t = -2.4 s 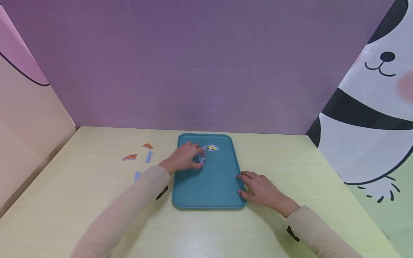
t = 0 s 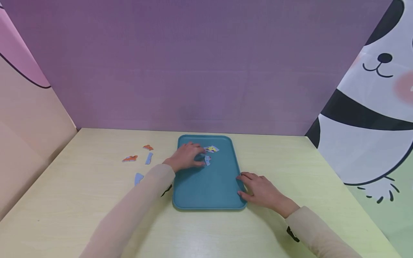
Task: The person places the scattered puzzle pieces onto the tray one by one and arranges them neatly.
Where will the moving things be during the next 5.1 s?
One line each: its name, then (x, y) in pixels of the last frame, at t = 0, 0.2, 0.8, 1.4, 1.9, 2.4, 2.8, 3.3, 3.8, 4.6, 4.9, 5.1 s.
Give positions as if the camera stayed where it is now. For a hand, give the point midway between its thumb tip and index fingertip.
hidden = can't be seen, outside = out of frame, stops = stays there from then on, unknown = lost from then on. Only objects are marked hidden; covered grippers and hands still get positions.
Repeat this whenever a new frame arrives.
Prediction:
left hand: (213, 158) (209, 158) (196, 162) (180, 168) (165, 173) (156, 177) (153, 181) stops

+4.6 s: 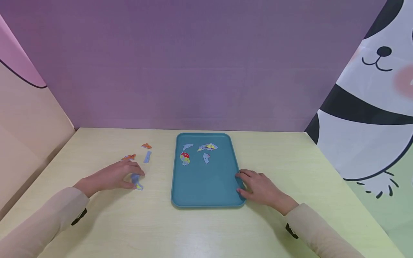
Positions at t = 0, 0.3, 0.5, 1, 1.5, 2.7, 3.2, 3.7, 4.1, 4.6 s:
curved blue and yellow puzzle piece: (136, 181) (136, 181) (136, 182) (135, 182) (136, 183) (138, 183) (143, 179) (161, 178) (172, 177) (183, 175)
left hand: (150, 180) (149, 181) (149, 181) (148, 182) (147, 182) (146, 183) (152, 178) (169, 177) (179, 176) (191, 174)

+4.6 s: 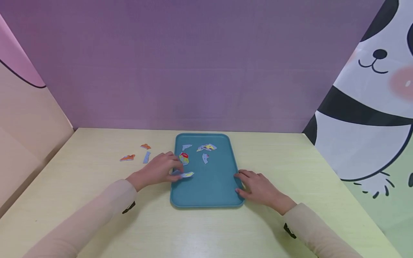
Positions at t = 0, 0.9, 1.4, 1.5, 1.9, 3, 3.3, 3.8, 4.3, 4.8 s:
left hand: (190, 174) (195, 172) (195, 171) (195, 171) (194, 170) (171, 158) (164, 156) (160, 156) stops

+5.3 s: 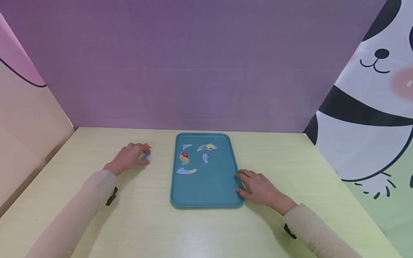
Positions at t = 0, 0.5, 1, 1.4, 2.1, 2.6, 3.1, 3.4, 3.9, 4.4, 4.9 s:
straight blue strip puzzle piece: (147, 157) (146, 156) (147, 155) (148, 155) (149, 156) (152, 157) (160, 158) (165, 159) (177, 162) (191, 167) (201, 167)
left hand: (160, 157) (158, 156) (157, 156) (157, 156) (159, 157) (162, 158) (170, 158) (175, 158) (185, 162) (199, 166) (209, 166)

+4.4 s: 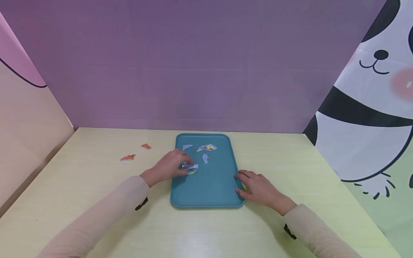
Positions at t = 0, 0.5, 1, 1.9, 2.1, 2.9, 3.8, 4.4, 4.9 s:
straight blue strip puzzle piece: (191, 167) (202, 168) (208, 169) stops
left hand: (199, 166) (209, 167) (216, 168) (218, 168) (218, 168) (206, 165) (174, 164) (154, 161) (143, 158)

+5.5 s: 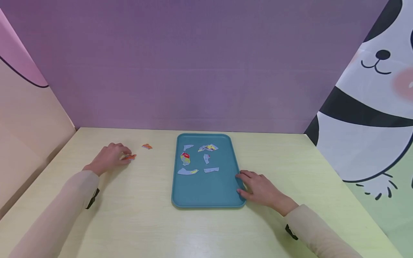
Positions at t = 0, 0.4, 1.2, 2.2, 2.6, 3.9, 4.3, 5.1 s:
larger orange puzzle piece: (130, 157) (131, 157) (130, 158) (142, 163) (155, 166) (185, 182) (190, 183) (190, 184)
left hand: (141, 158) (141, 159) (141, 159) (153, 164) (165, 166) (193, 180) (198, 182) (197, 182)

